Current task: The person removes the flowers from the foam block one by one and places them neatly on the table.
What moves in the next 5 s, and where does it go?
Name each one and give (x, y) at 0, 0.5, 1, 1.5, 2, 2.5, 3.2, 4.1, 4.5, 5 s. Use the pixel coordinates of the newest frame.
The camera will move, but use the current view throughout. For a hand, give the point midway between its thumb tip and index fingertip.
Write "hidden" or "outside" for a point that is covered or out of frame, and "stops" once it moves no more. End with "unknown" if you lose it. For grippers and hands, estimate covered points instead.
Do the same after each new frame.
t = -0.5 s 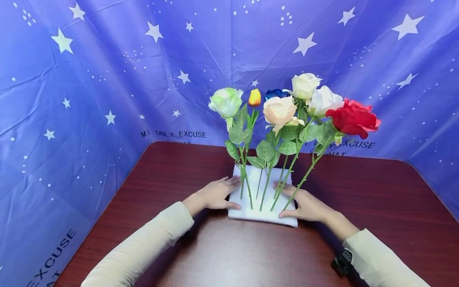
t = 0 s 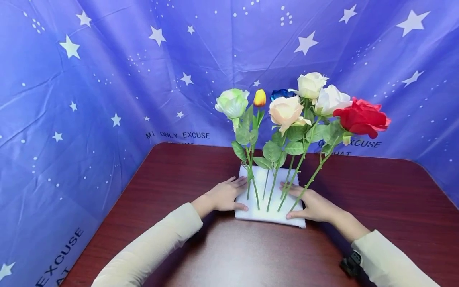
white foam block: (270, 197) (283, 198) (298, 197) (307, 197) (314, 196) (321, 195) (328, 194) stops
yellow-orange tulip: (255, 135) (268, 136) (285, 135) (298, 133) (306, 133) (315, 132) (323, 131) (324, 136) (318, 136) (308, 136)
pale green rose: (245, 143) (261, 144) (281, 143) (295, 141) (305, 140) (314, 139) (323, 137) stops
peach rose: (280, 149) (295, 150) (316, 149) (330, 148) (339, 147) (347, 145) (355, 144) stops
left hand: (252, 197) (264, 198) (280, 197) (291, 195) (298, 194) (306, 192) (313, 191) (319, 172) (319, 169) (315, 164)
right hand: (287, 204) (300, 206) (316, 205) (326, 203) (333, 203) (341, 202) (348, 202) stops

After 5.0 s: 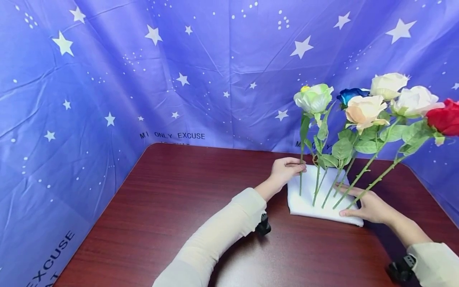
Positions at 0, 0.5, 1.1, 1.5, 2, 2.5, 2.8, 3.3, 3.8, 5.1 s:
yellow-orange tulip: (303, 138) (294, 140) (288, 142) (288, 141) (288, 142) (286, 141) (286, 142) (282, 143) (278, 144) (246, 165)
left hand: (310, 166) (305, 159) (298, 156) (298, 156) (298, 155) (297, 154) (297, 155) (293, 155) (288, 153) (252, 172)

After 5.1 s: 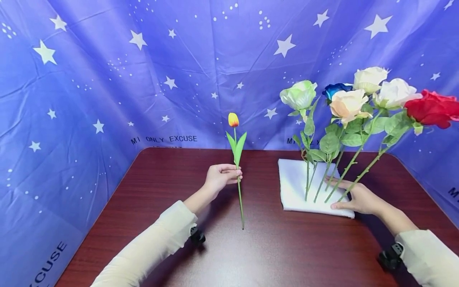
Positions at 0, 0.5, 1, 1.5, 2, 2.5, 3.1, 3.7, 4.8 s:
yellow-orange tulip: (237, 165) (231, 178) (216, 188) (197, 188) (177, 185) (171, 181) (164, 178) stops
left hand: (243, 171) (235, 183) (220, 190) (200, 189) (181, 187) (174, 184) (167, 180) (166, 180) (192, 156)

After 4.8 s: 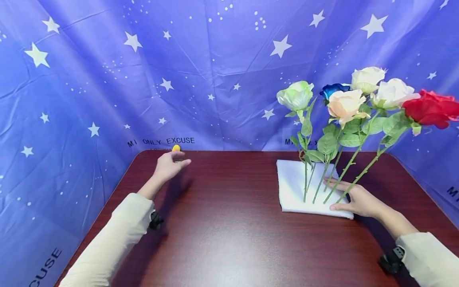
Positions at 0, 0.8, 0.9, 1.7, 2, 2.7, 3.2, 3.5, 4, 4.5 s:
pale green rose: (304, 136) (304, 136) (304, 136) (304, 136) (306, 141) (301, 140) (308, 140) (311, 141) (304, 134) (276, 140)
left hand: (189, 158) (261, 154) (269, 156) (312, 165) (312, 168) (312, 167) (313, 168) (313, 170) (309, 164) (287, 166)

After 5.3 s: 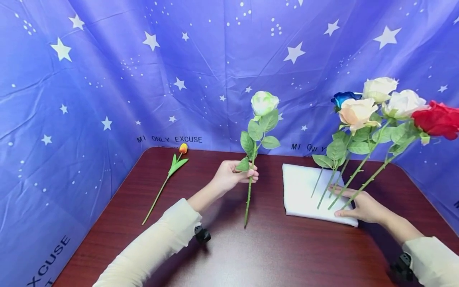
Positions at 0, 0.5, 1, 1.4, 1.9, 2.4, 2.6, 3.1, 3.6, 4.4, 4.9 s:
pale green rose: (255, 152) (236, 154) (219, 164) (207, 169) (196, 174) (188, 177) (185, 180) (180, 178) (177, 178) stops
left hand: (259, 172) (238, 171) (222, 175) (210, 177) (201, 176) (193, 179) (190, 182) (182, 182) (177, 181) (181, 158) (217, 147)

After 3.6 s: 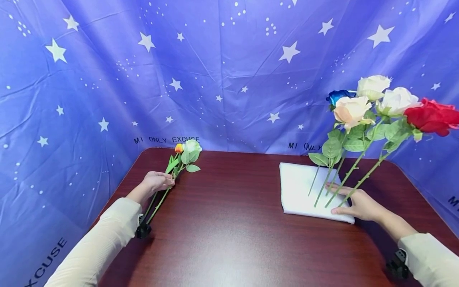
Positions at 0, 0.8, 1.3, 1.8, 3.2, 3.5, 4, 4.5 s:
left hand: (174, 181) (177, 158) (213, 147) (255, 151) (333, 181) (332, 183) (331, 182) (329, 177)

